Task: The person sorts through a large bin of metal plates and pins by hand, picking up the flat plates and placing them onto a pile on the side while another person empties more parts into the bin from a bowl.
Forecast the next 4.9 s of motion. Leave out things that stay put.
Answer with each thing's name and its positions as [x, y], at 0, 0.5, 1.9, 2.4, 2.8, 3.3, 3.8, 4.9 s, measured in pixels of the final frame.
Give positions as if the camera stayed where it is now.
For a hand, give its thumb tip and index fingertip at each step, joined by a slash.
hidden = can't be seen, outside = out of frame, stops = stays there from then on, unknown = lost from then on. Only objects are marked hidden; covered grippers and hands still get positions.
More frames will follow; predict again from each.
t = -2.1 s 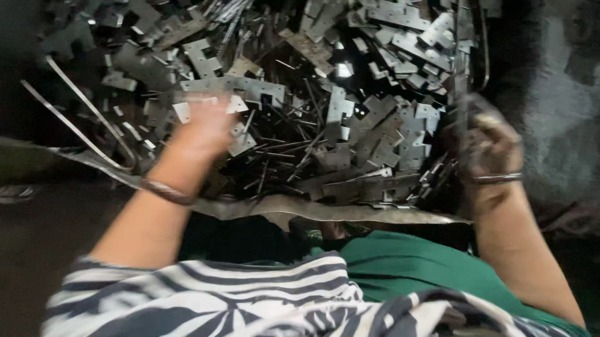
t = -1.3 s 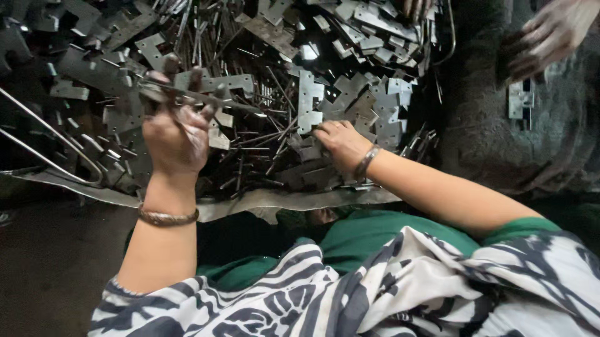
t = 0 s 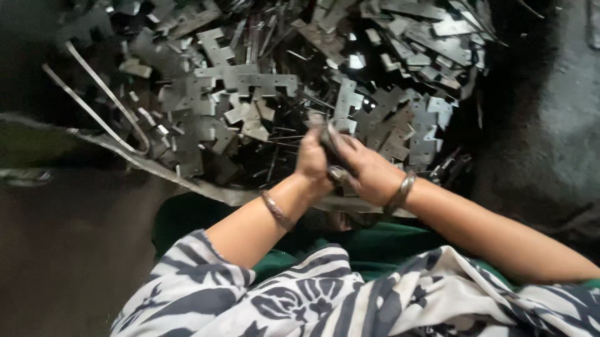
notched steel hinge plate: hidden hidden [323, 137] [326, 133] [478, 92] [551, 101] stops
notched steel hinge plate: hidden hidden [422, 78] [359, 113] [488, 83] [567, 101] stops
notched steel hinge plate: hidden hidden [247, 118] [247, 118] [247, 118] [249, 103] [249, 107] [289, 105]
notched steel hinge plate: hidden hidden hidden hidden hidden [372, 111] [371, 117] [423, 113]
left hand: [327, 123]/[350, 124] [237, 144]/[257, 130] [323, 145]/[330, 132] [317, 110]/[335, 105] [288, 150]/[273, 114] [244, 130]/[243, 116] [240, 137]/[252, 126] [316, 111]/[318, 103]
right hand: [346, 166]/[335, 128] [592, 102]/outside [411, 89]/[406, 90] [361, 136]/[363, 93] [483, 108]/[487, 92] [375, 124]/[373, 112] [377, 119]/[376, 111] [413, 132]/[411, 106]

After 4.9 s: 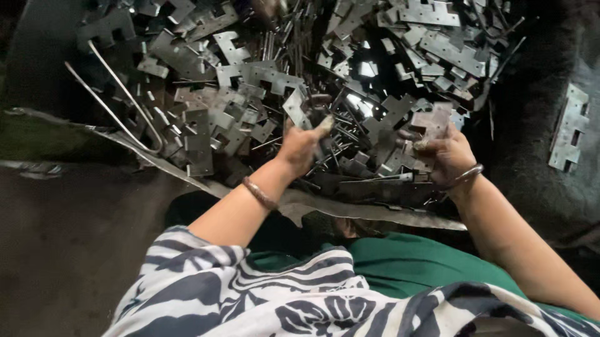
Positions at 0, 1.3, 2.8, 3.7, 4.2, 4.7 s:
notched steel hinge plate: [300, 112] [319, 119] [338, 139] [565, 109] hidden hidden
notched steel hinge plate: [431, 126] [398, 121] [364, 161] [576, 114] hidden hidden
notched steel hinge plate: hidden hidden hidden [295, 102] [330, 136] [470, 143]
left hand: [325, 118]/[327, 111] [312, 115]/[316, 97] [357, 128]/[366, 140] [280, 84]/[279, 83] [314, 139]/[323, 134] [308, 165]/[310, 165]
right hand: [420, 144]/[419, 118] [404, 152]/[393, 130] [365, 172]/[359, 139] [383, 164]/[367, 133] [362, 157]/[358, 142] [488, 111]/[451, 117]

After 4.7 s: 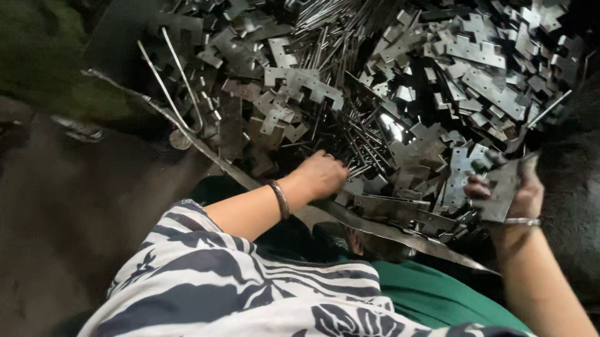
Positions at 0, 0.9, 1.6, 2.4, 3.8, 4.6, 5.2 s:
notched steel hinge plate: [506, 187] [512, 224] [509, 226] [493, 196] [398, 168] [395, 152] [402, 147]
notched steel hinge plate: hidden hidden [261, 82] [267, 152] hidden hidden hidden
left hand: [334, 180]/[335, 179] [142, 7]/[154, 26] [256, 82]/[260, 77] [251, 172]/[260, 138] [377, 136]/[400, 146] [391, 161]/[400, 169] unknown
right hand: [532, 158]/[489, 157] [510, 200]/[495, 187] [504, 201]/[486, 186] [492, 170]/[481, 160] [451, 135]/[459, 117] [408, 149]/[397, 140] [405, 128]/[401, 120]

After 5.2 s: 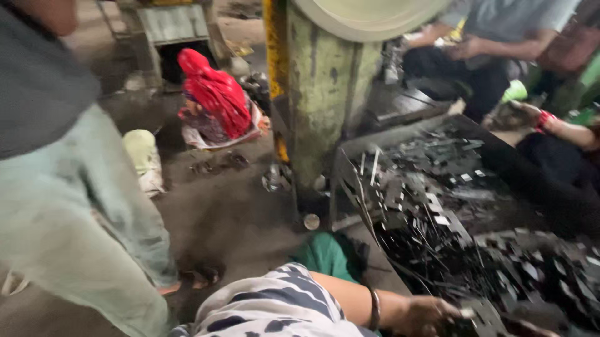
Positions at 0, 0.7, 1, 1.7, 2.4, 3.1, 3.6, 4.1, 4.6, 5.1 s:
notched steel hinge plate: [483, 318] [486, 296] [501, 302] [519, 310] [528, 327] [533, 326] [527, 319] [546, 330] [525, 314] [594, 315]
right hand: [487, 298]/[486, 291] [498, 303]/[497, 287] [506, 307]/[502, 289] [506, 309]/[506, 291] [515, 325]/[517, 305] [519, 328]/[519, 307] [520, 326]/[524, 307] [520, 325]/[526, 304] [493, 324]/[492, 299] outside

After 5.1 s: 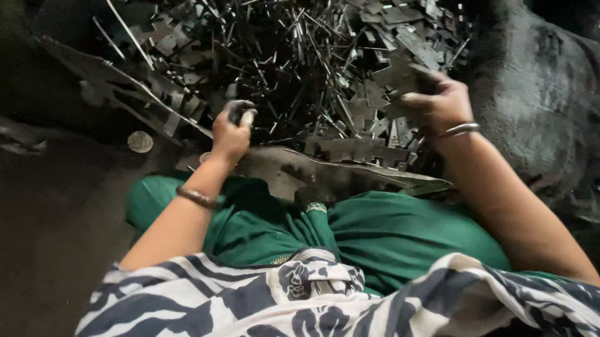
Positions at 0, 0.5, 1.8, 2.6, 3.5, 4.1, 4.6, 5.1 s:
notched steel hinge plate: [401, 82] [374, 83] outside outside outside outside hidden hidden
notched steel hinge plate: hidden [265, 125] outside [588, 76] [588, 76] [588, 76] hidden hidden
left hand: [259, 117]/[258, 112] [260, 132]/[264, 125] [183, 136]/[186, 132] [274, 115]/[279, 98] [365, 88]/[380, 58] [368, 93]/[379, 76] [367, 97]/[375, 82] [366, 105]/[369, 96]
right hand: [404, 101]/[404, 71] [379, 103]/[380, 78] [588, 117]/outside [441, 65]/[394, 46] [390, 147]/[411, 43] [377, 150]/[405, 48] [366, 155]/[397, 58] [364, 163]/[384, 73]

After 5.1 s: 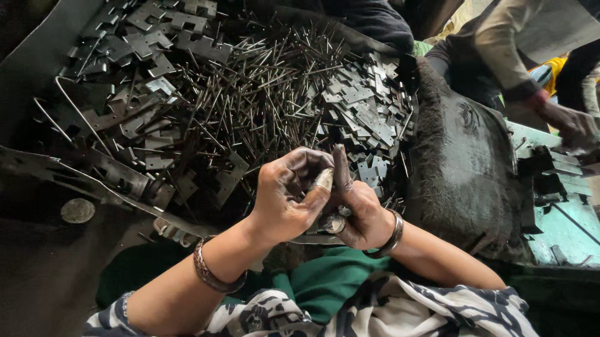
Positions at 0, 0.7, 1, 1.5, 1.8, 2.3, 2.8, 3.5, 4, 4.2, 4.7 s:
left hand: [330, 176]/[331, 169] [329, 180]/[336, 163] [331, 179]/[336, 160] [330, 183]/[336, 164] [329, 179]/[335, 169] [329, 180]/[332, 173] [329, 184]/[331, 176] [305, 167]/[309, 163] [283, 159]/[290, 151] [290, 163]/[291, 156] [312, 172]/[315, 150]
right hand: [329, 221]/[340, 152] [333, 208]/[354, 142] [333, 208]/[352, 143] [335, 208]/[352, 145] [331, 219]/[346, 153] [330, 226]/[340, 161] [331, 223]/[338, 161] [351, 207]/[354, 172] [366, 203]/[386, 132] [360, 205]/[363, 132] [420, 151]/[339, 132]

